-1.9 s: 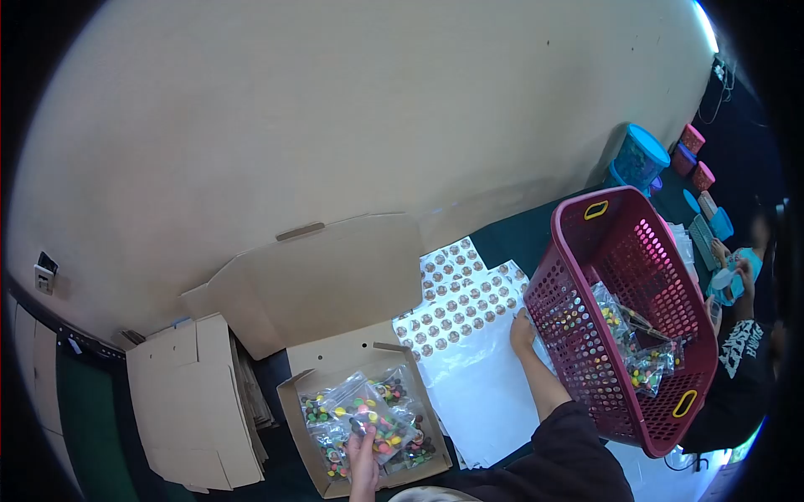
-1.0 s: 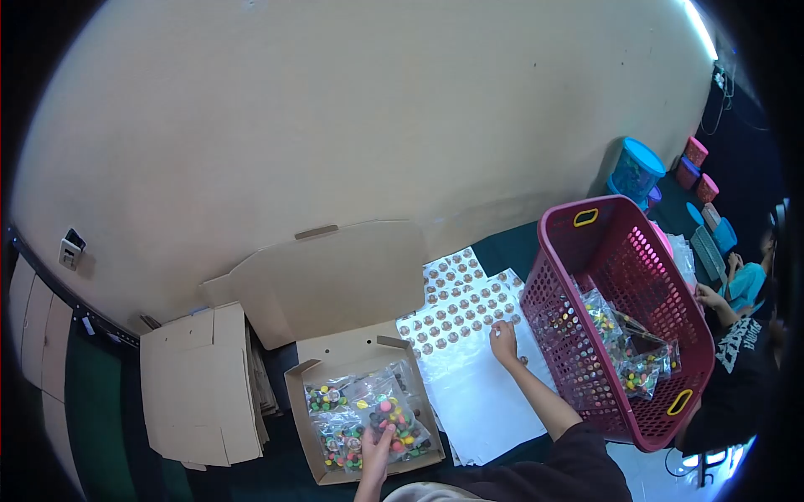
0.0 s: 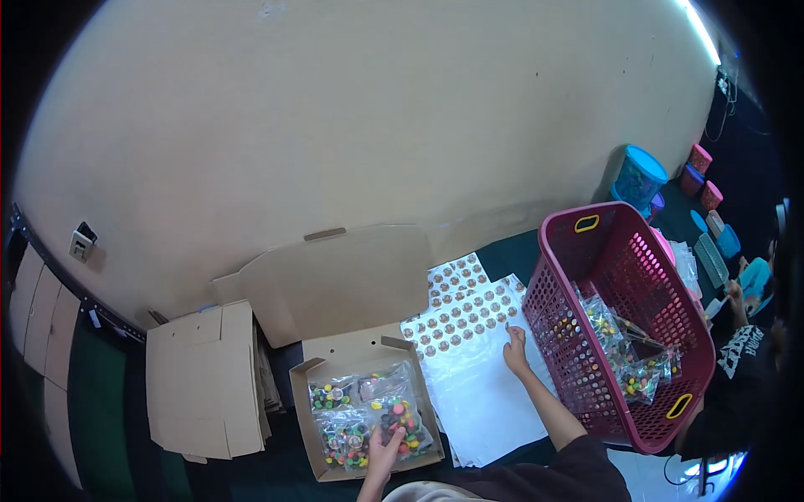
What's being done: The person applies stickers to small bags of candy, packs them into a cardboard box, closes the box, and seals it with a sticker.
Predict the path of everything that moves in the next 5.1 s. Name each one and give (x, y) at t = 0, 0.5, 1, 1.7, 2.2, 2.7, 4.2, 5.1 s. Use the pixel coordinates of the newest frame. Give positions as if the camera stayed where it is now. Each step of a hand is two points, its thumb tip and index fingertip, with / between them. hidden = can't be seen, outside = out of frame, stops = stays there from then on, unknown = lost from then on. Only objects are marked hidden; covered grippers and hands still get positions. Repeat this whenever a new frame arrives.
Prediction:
clear bag of colorful candy: (397, 418) (400, 414) (402, 429) (397, 435) (395, 435) (396, 438) (395, 443) (371, 452)
round brown logo sticker: (507, 326) (454, 390) (405, 437) (404, 437) (401, 437) (399, 439) (398, 446) hidden
left hand: (401, 429)/(397, 423) (408, 432)/(403, 416) (398, 443)/(397, 425) (398, 440)/(398, 426) (394, 442)/(396, 429) (394, 444)/(395, 429) (389, 445)/(394, 438) (347, 431)/(346, 430)
right hand: (507, 345)/(507, 329) (462, 390)/(466, 379) (414, 437)/(421, 427) (412, 440)/(419, 432) (409, 440)/(428, 413) (403, 442)/(409, 416) (400, 455)/(402, 431) (395, 454)/(405, 449)

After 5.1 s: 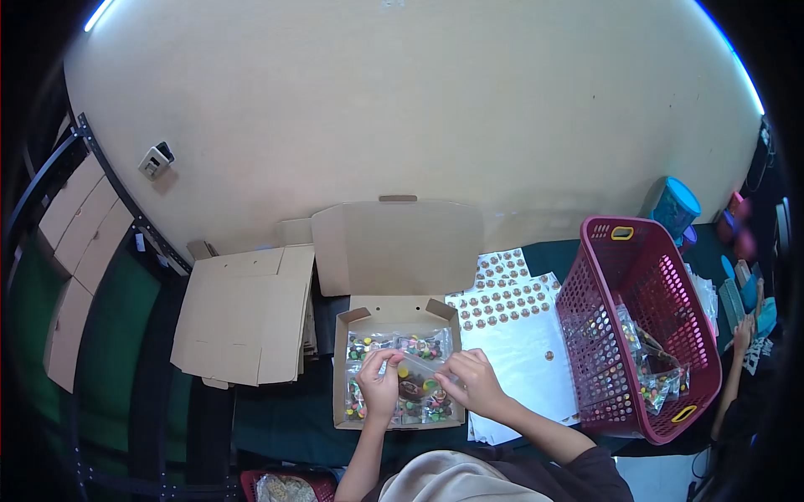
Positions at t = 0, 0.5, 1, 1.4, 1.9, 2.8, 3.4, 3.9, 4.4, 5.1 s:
clear bag of colorful candy: (417, 376) (429, 348) (430, 360) (410, 363) (435, 348) (400, 399) (404, 397) (396, 394) stops
left hand: (398, 355)/(396, 356) (440, 365)/(429, 348) (429, 359)/(430, 355) (395, 334)/(391, 335) (432, 366)/(418, 340) (381, 396)/(371, 383) (387, 402)/(366, 382) (418, 383)/(404, 358) (449, 377)/(443, 352) (441, 392)/(439, 376)
right hand: (440, 380)/(449, 377) (452, 354)/(450, 357) (437, 366)/(444, 359) (427, 366)/(439, 362) (447, 346)/(447, 346) (406, 403)/(409, 400) (418, 411)/(430, 411) (641, 308)/(640, 301) (617, 376)/(622, 365) (648, 318)/(648, 318)

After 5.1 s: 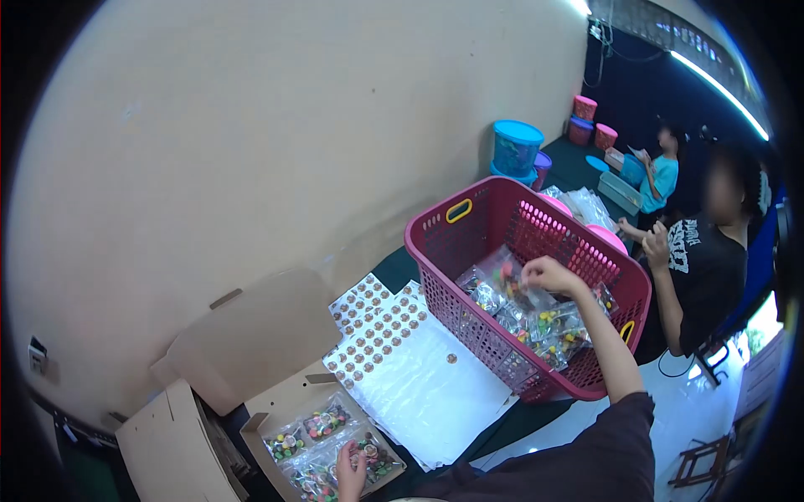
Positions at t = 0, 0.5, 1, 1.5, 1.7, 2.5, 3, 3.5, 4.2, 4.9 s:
clear bag of colorful candy: (507, 279) (394, 388) (350, 409) (316, 431) (297, 440) (299, 435) (308, 432) (321, 444) (317, 459) (319, 455)
round brown logo sticker: hidden hidden hidden hidden hidden (351, 375) (314, 443) (327, 456) (330, 467) (330, 464)
left hand: (363, 456)/(352, 443) (362, 448)/(373, 429) (355, 450)/(356, 439) (329, 453)/(322, 441) (311, 454)/(308, 444) (307, 450)/(300, 439) (311, 447)/(309, 436) (323, 459)/(320, 446) (326, 470)/(321, 458) (325, 469)/(319, 456)
right hand: (526, 284)/(526, 284) (417, 394)/(402, 376) (360, 412)/(353, 406) (334, 428)/(330, 423) (356, 383)/(357, 381) (354, 375)/(354, 376) (323, 440)/(317, 430) (337, 457)/(335, 442) (337, 471)/(335, 457) (334, 465)/(333, 452)

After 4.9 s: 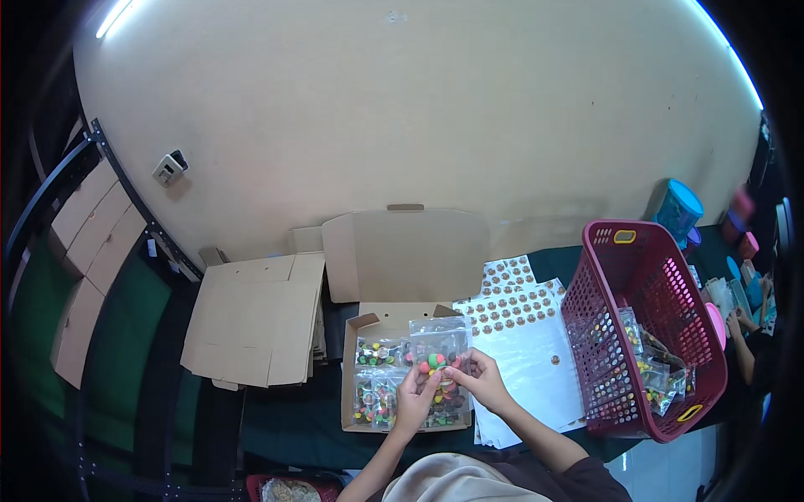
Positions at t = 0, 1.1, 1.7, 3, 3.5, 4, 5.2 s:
clear bag of colorful candy: (440, 360) (443, 360) (442, 364) (434, 372) (416, 372) (438, 348) (419, 348)
left hand: (437, 374)/(437, 362) (446, 383)/(441, 363) (437, 378)/(436, 365) (420, 368)/(419, 365) (404, 353)/(402, 354) (438, 371)/(425, 347) (413, 355)/(396, 334)
right hand: (449, 374)/(454, 364) (449, 372)/(448, 362) (448, 378)/(447, 368) (451, 375)/(467, 339) (443, 373)/(448, 368) (459, 359)/(461, 357) (443, 355)/(449, 356)

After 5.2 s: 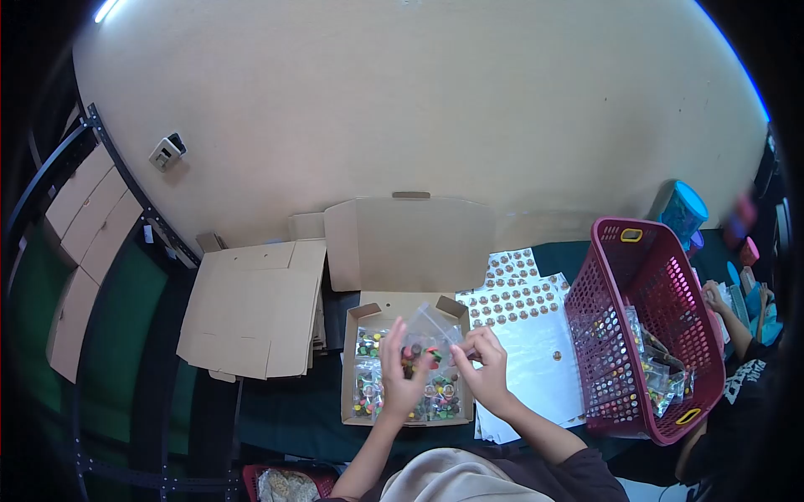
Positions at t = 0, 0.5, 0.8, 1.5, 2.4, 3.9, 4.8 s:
clear bag of colorful candy: (427, 344) (420, 356) (429, 370) (418, 395) (421, 391) (421, 391) hidden
round brown logo sticker: hidden (426, 362) (433, 378) hidden hidden hidden hidden
clear bag of colorful candy: hidden hidden hidden hidden hidden (506, 354) (414, 334)
left hand: (420, 351)/(403, 329) (418, 364)/(416, 349) (427, 378)/(422, 363) (403, 401)/(392, 381) (397, 390)/(390, 376) (485, 376)/(487, 358) (421, 351)/(415, 341)
right hand: (452, 352)/(458, 353) (440, 367)/(445, 342) (440, 380)/(436, 376) (436, 396)/(446, 383) (637, 340)/(635, 333) (523, 358)/(515, 346) (479, 321)/(480, 316)

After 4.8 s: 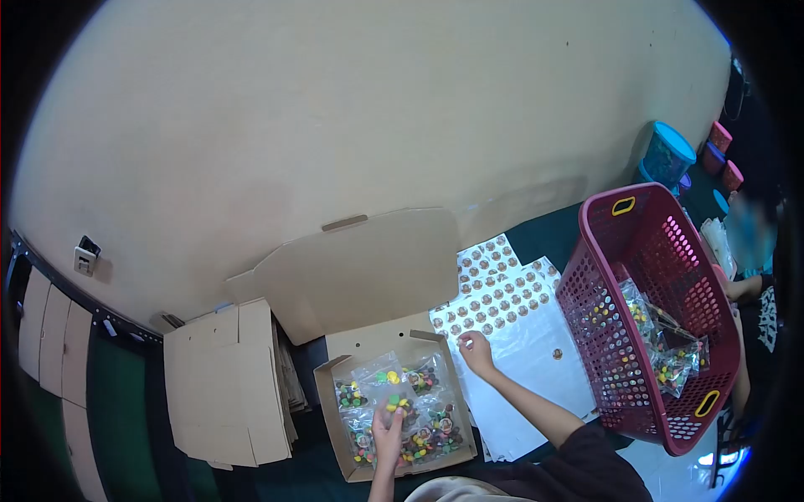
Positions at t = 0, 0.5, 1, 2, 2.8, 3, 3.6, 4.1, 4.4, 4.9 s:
clear bag of colorful candy: (388, 393) (404, 391) (417, 411) (414, 444) (412, 444) (411, 444) (410, 444) (417, 444) (418, 442) (425, 442)
round brown logo sticker: (466, 339) (462, 340) (437, 429) (427, 467) (422, 454) (418, 454) (419, 455) (423, 454) stops
left hand: (400, 411)/(391, 398) (413, 413)/(406, 400) (424, 434)/(420, 416) (424, 468)/(418, 442) (409, 463)/(413, 444) (418, 465)/(418, 446) (413, 463)/(416, 448) (424, 463)/(420, 449) (423, 459)/(424, 448) (425, 455)/(428, 448)
right hand: (461, 345)/(461, 338) (463, 338)/(466, 337) (447, 427)/(449, 409) (433, 478)/(437, 467) (431, 466)/(438, 457) (427, 466)/(434, 458) (429, 457)/(451, 435) (429, 454)/(434, 440) (430, 451)/(437, 431) (432, 452)/(440, 432)

